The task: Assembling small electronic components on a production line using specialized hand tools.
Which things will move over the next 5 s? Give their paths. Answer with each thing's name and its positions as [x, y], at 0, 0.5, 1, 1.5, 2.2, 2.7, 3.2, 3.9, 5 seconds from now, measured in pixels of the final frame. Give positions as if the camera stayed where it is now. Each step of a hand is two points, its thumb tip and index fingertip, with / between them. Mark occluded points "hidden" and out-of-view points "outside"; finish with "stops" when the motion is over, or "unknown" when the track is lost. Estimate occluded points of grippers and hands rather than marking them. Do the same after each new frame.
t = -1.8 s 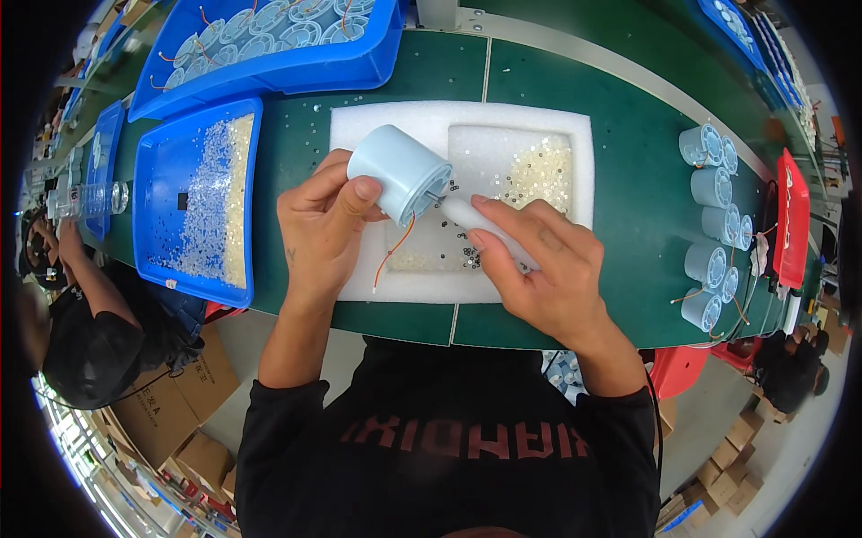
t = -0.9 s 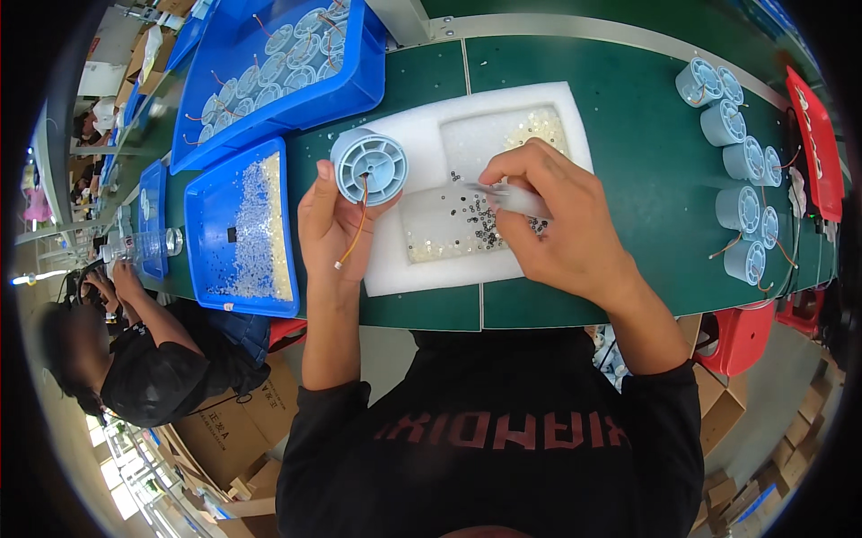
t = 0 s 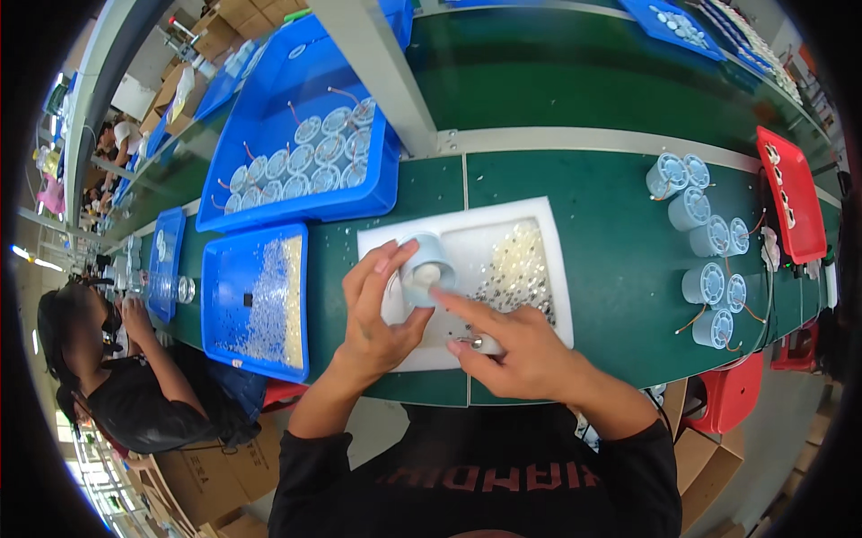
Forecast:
white pen-shaped tool with metal tip: [482, 344] [571, 304] [568, 309] [549, 294] [510, 265] [506, 285] [511, 275] [516, 279] [463, 245]
light blue cylindrical housing with wires: [426, 268] [267, 110] [301, 116] hidden hidden hidden hidden hidden hidden
light blue cylindrical housing with wires: [703, 284] [703, 284] [703, 284] [704, 282] [382, 247] [378, 260] [383, 267] [383, 264] [348, 254]
left hand: [424, 290]/[392, 257] [274, 103]/[248, 102] [301, 97]/[298, 106] [255, 89]/[254, 84] [341, 267]/[377, 231] [322, 264]/[362, 234] [312, 277]/[353, 244] [312, 275]/[355, 240] [311, 267]/[359, 236]
right hand: [463, 348]/[435, 285] [594, 331]/[577, 293] [598, 341]/[578, 312] [709, 305]/[721, 290] [505, 302]/[493, 242] [482, 299]/[484, 282] [485, 288]/[491, 269] [491, 294]/[493, 273] [443, 259]/[442, 245]

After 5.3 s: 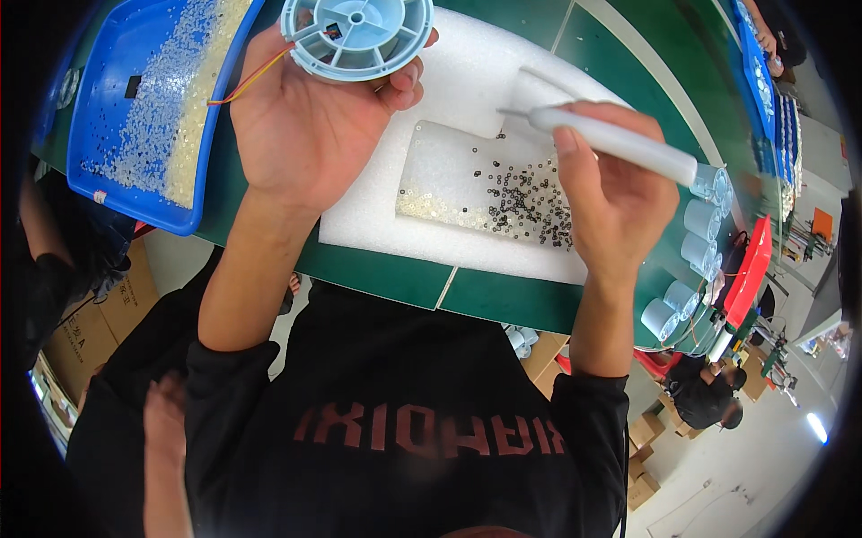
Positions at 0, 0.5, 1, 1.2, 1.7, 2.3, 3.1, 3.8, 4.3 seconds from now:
white pen-shaped tool with metal tip: [609, 143] [563, 157] [598, 110] [603, 113] [621, 113] [590, 113] [588, 219] [561, 240] [541, 232]
light blue cylindrical housing with wires: [357, 27] [360, 29] [361, 27] [388, 76] [453, 173] [350, 70] [356, 60] [355, 67] [361, 62]
left hand: [276, 7]/outside [253, 12]/outside [262, 25]/outside [286, 21]/[413, 7] [425, 84]/[487, 73] [277, 22]/[425, 13] [263, 24]/[402, 10] stops
right hand: [546, 137]/[570, 110] [513, 163]/[536, 142] [565, 105]/[575, 89] [573, 103]/[576, 87] [612, 108]/[610, 85] [544, 112]/[573, 88] [539, 214]/[578, 184] [516, 234]/[550, 216] [522, 232]/[561, 210]

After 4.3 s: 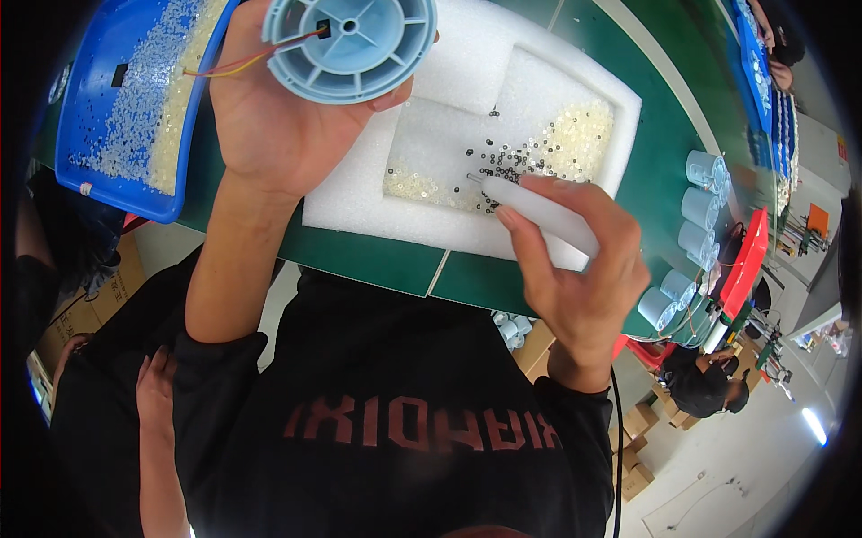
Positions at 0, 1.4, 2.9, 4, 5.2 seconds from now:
white pen-shaped tool with metal tip: [539, 213] [493, 157] [520, 281] [680, 184] [631, 127]
light blue cylindrical housing with wires: [350, 35] [442, 84] [477, 75] outside hidden
light blue cylindrical housing with wires: [703, 168] [703, 168] [703, 168] [701, 165] outside
left hand: outside [415, 62]/[419, 82] [447, 116]/[532, 25] outside outside
right hand: [518, 213]/[559, 189] [495, 192]/[527, 149] [506, 214]/[529, 103] [679, 187]/[704, 175] [567, 196]/[643, 75]

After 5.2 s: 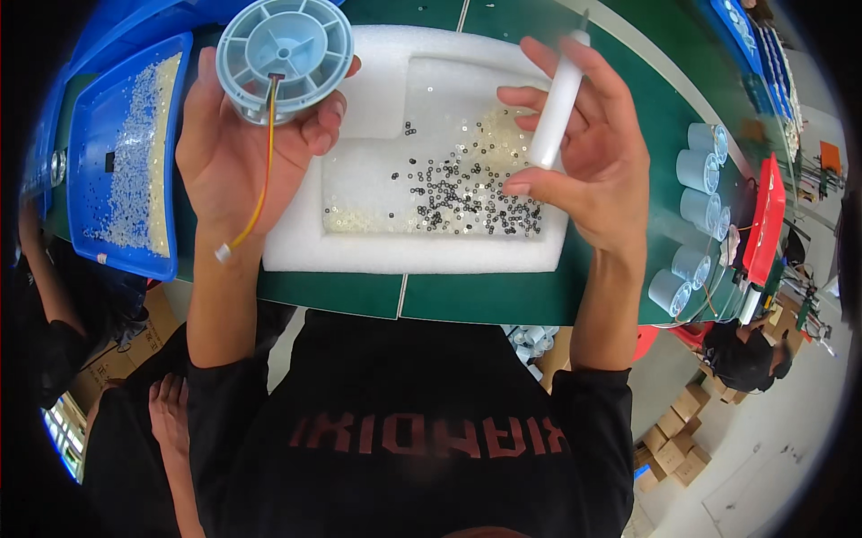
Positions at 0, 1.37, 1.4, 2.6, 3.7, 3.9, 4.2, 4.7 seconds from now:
white pen-shaped tool with metal tip: [559, 101] [562, 148] [560, 150] [531, 183] [535, 128] [532, 160] [522, 175] [482, 173]
light blue cylindrical housing with wires: [284, 56] [292, 74] [294, 72] [314, 77] [324, 80] [322, 76] [342, 76] [373, 89]
left hand: [191, 70]/[304, 20] [188, 82]/[302, 29] [190, 81]/[306, 29] [190, 70]/[321, 20] [189, 62]/[307, 4] [192, 72]/[298, 18] [265, 70]/[320, 37] [338, 112]/[355, 88]
right hand: [503, 196]/[561, 38] [504, 127]/[524, 121] [503, 128]/[524, 121] [468, 176]/[489, 155] [492, 136]/[555, 80] [514, 164]/[557, 117] [515, 182]/[517, 147] [474, 182]/[480, 140]

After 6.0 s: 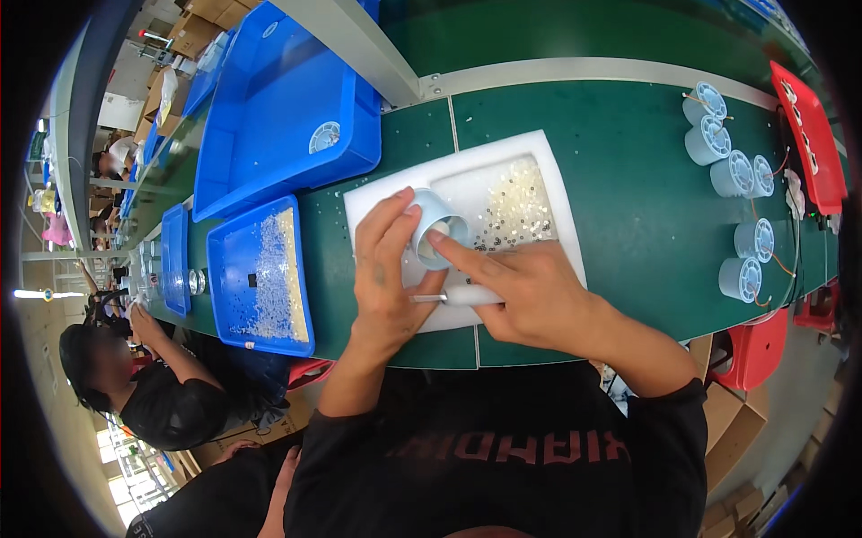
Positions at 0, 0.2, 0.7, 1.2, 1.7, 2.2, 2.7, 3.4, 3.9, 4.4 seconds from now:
white pen-shaped tool with metal tip: [466, 295] [474, 282] [469, 286] [565, 227] [621, 305] [658, 370] [659, 300] [674, 281] [684, 268] [642, 276]
light blue cylindrical housing with wires: [435, 229] [429, 225] [426, 233] [346, 246] [531, 230] [635, 316] [679, 265] [650, 203] [669, 200] [648, 231]
small white impeller rotor: [435, 239] [431, 229] [426, 232] [355, 235] hidden hidden hidden hidden hidden hidden
left hand: [440, 256]/[421, 210] [434, 257]/[415, 210] [421, 261]/[410, 210] [370, 273]/[329, 224] [498, 228]/[559, 236] [622, 315]/[653, 315] [551, 342]/[587, 343] [532, 314]/[561, 310] [496, 350]/[533, 341] [501, 361]/[535, 343]
right hand: [483, 303]/[442, 257] [491, 289]/[447, 234] [498, 295]/[446, 242] [539, 236]/[516, 217] [543, 294]/[547, 234] [632, 347]/[651, 318] [661, 289]/[683, 263] [657, 225]/[664, 189] [652, 229]/[647, 196] [653, 265]/[660, 227]

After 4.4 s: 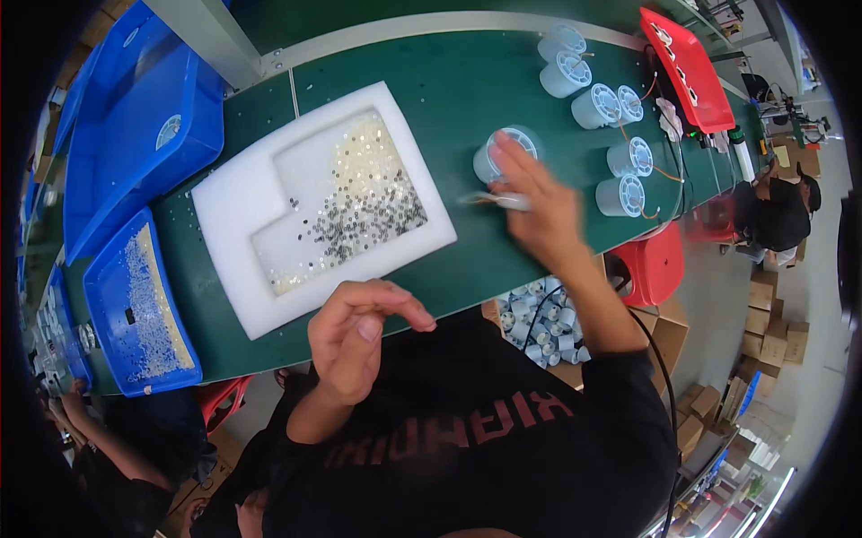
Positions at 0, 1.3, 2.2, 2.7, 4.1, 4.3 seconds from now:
white pen-shaped tool with metal tip: [506, 202] [480, 224] [328, 270] [320, 246] [329, 242] [306, 264]
light blue cylindrical housing with wires: [504, 156] [337, 219] [268, 267] [236, 246] [217, 256] [223, 254]
left hand: [371, 321]/[403, 292] [311, 266]/[296, 190] [215, 279]/[244, 214] [192, 234]/[213, 199] [165, 223]/[192, 211] [171, 226]/[193, 216]
right hand: [517, 191]/[515, 148] [426, 258]/[433, 164] [369, 283]/[324, 255] [319, 270]/[290, 247] [319, 260]/[289, 229] [311, 276]/[274, 249]

